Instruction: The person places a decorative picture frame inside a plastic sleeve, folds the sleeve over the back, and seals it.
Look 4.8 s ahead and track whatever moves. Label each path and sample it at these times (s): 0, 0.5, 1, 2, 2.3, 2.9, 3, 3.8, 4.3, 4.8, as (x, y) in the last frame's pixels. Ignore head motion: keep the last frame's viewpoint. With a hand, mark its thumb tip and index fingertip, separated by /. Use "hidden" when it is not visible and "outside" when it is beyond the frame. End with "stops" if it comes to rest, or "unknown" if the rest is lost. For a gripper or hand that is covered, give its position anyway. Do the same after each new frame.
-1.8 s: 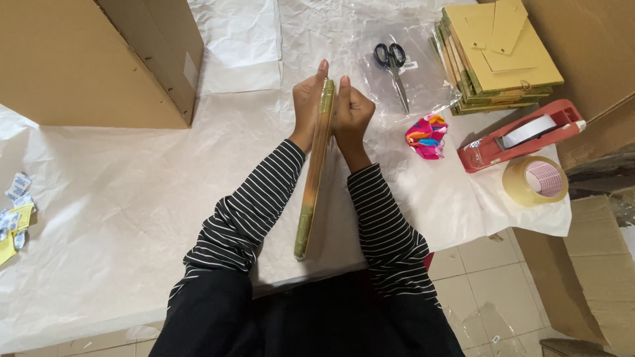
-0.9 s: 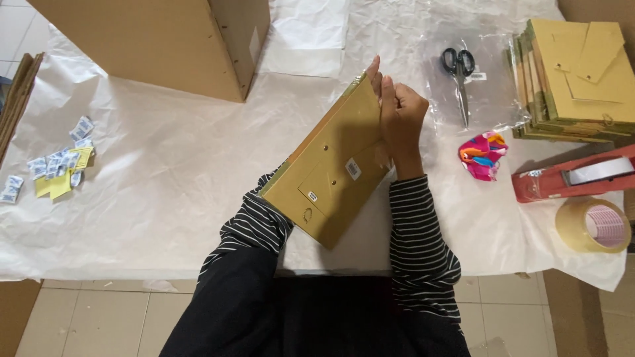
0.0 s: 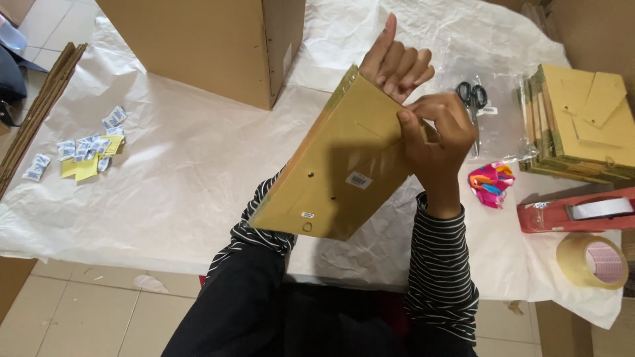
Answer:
decorative picture frame in clear plastic sleeve: (335, 162) (425, 176) (442, 190) (426, 194) (425, 192) (428, 194) (429, 194) (441, 200) (435, 197) (405, 210)
left hand: (390, 17)/(379, 81) (441, 154)/(443, 131) (455, 141)/(439, 140) (433, 181)/(435, 171) (433, 173)/(430, 171) (435, 167)/(434, 170) (434, 168)/(435, 171) (390, 172)/(380, 171) (391, 147)/(380, 147) (362, 154)/(348, 154)
right hand: (403, 106)/(412, 118) (481, 125)/(493, 137) (475, 148)/(495, 162) (458, 179)/(466, 182) (462, 175)/(468, 183) (472, 194)/(483, 189) (472, 196)/(485, 192) (509, 211)/(521, 220) (528, 197)/(534, 199) (487, 187)/(490, 184)

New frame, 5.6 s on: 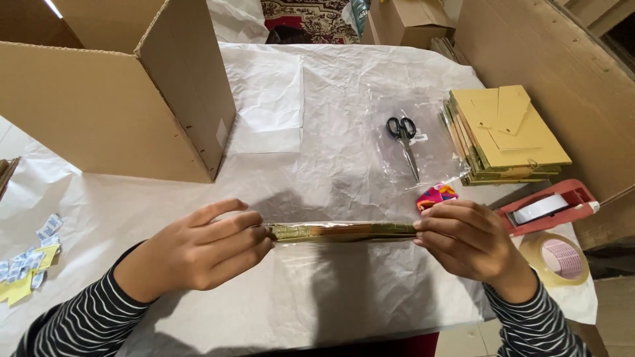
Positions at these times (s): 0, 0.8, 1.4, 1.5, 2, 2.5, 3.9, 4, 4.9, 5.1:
decorative picture frame in clear plastic sleeve: (343, 234) (355, 252) (348, 348) (342, 341) (345, 323) (347, 278) (291, 287) (287, 284) (302, 253) (310, 247)
left hand: (264, 243)/(265, 243) (263, 257)/(261, 252) outside/(280, 345) (255, 352)/(282, 328) (250, 340)/(270, 319) (242, 282)/(261, 249) (275, 255)/(272, 248) (272, 244)/(272, 250) (279, 185)/(283, 184) (276, 173)/(275, 181)
right hand: (415, 240)/(420, 236) (425, 260)/(428, 250) (440, 282)/(442, 282) (444, 279)/(448, 283) (455, 262)/(455, 265) (439, 265)/(444, 265) (342, 274)/(362, 282) (330, 278)/(354, 284) (304, 196)/(320, 199) (295, 181)/(310, 187)

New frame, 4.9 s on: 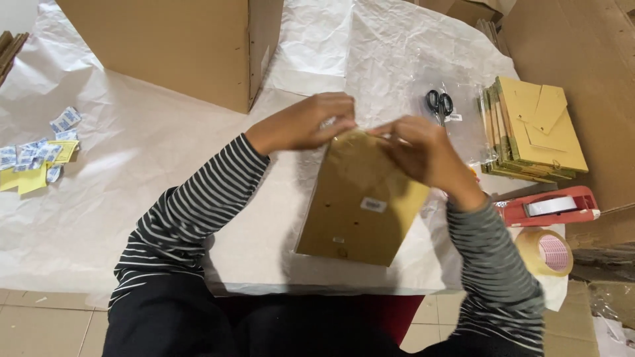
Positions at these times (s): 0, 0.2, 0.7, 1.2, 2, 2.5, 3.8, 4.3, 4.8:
decorative picture frame in clear plastic sleeve: (361, 198) (353, 196) (340, 190) (342, 190) (336, 201) (349, 192) (353, 218) stops
left hand: (352, 126)/(351, 127) (335, 115)/(330, 124) (327, 104)/(309, 126) (328, 104)/(309, 123) (328, 116)/(308, 131) (352, 91)/(318, 109) (311, 278)/(311, 256) (313, 272)/(317, 258) (308, 275)/(315, 266)
right hand: (380, 142)/(395, 149) (355, 128)/(368, 137) (330, 126)/(348, 133) (324, 122)/(342, 134) (325, 131)/(340, 142) (357, 135)/(368, 132) (330, 285)/(330, 279) (333, 276)/(331, 282) (332, 281)/(332, 273)

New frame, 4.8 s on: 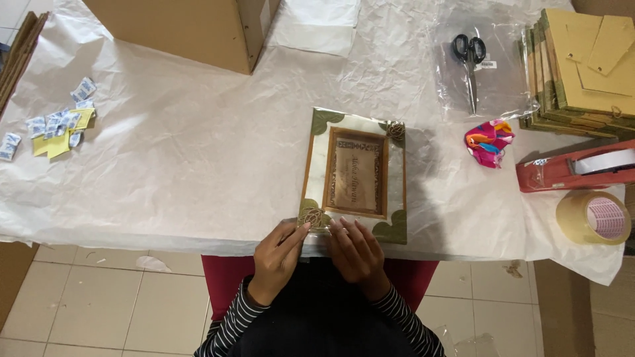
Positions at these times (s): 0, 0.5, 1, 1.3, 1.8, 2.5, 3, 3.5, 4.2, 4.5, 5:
decorative picture frame in clear plastic sleeve: (355, 175) (357, 170) (360, 172) (360, 174) (358, 176) (352, 181) (353, 182) (354, 179) (357, 182) (368, 175) (362, 159)
left hand: (304, 233)/(308, 223) (313, 231)/(304, 209) (315, 235)/(319, 224) (316, 232)/(321, 243) (315, 235)/(323, 241) (311, 238)/(313, 252) (310, 237)/(311, 253) (311, 240)/(317, 248) (344, 237)/(347, 264) (358, 227)/(358, 270) (345, 220)/(348, 235)
right hand: (328, 239)/(328, 232) (327, 237)/(325, 230) (323, 234)/(326, 232) (323, 236)/(327, 234) (323, 242)/(324, 237) (312, 242)/(317, 244) (310, 240)/(315, 243) (312, 239)/(319, 243) (339, 242)/(339, 241) (362, 233)/(360, 228) (357, 217)/(351, 215)

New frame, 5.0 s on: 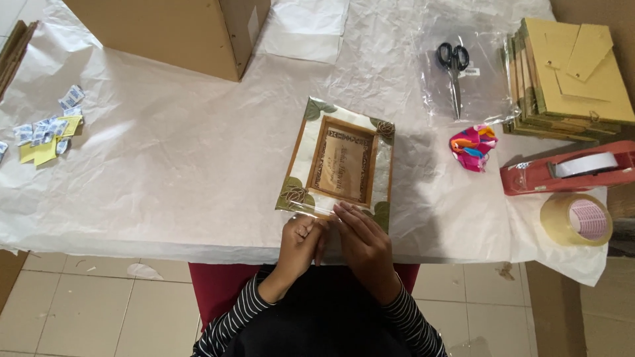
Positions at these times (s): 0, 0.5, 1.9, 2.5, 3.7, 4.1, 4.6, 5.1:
decorative picture frame in clear plastic sleeve: (340, 164) (342, 159) (339, 148) (335, 140) (335, 146) (331, 141) (342, 137) (344, 144)
left hand: (326, 224)/(329, 239) (324, 218)/(322, 252) (356, 223)/(348, 244) (353, 211)/(343, 239) (361, 220)/(362, 233) (357, 223)/(350, 235) (357, 216)/(355, 232) (358, 208)/(366, 226)
right hand: (336, 221)/(330, 218) (338, 223)/(337, 211) (366, 223)/(352, 208) (357, 216)/(345, 202) (358, 220)/(355, 210) (357, 210)/(356, 210) (357, 210)/(356, 210) (364, 215)/(370, 217)

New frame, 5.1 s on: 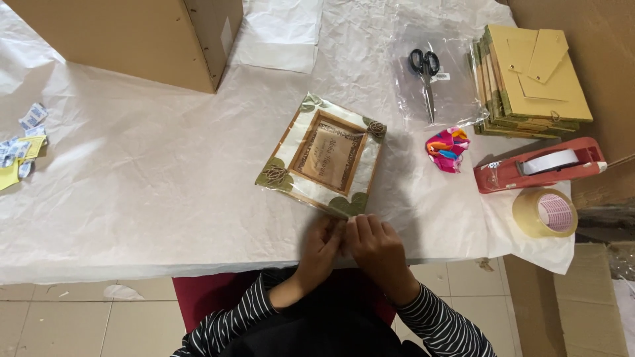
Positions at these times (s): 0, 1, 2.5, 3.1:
decorative picture frame in clear plastic sleeve: (325, 155) (340, 158) (375, 211) (374, 175)
left hand: (343, 218)/(352, 235) (344, 223)/(344, 238) (331, 218)/(338, 201) (341, 171)/(342, 166)
right hand: (349, 224)/(355, 225) (350, 235)/(358, 241) (421, 225)/(431, 212) (422, 191)/(433, 192)

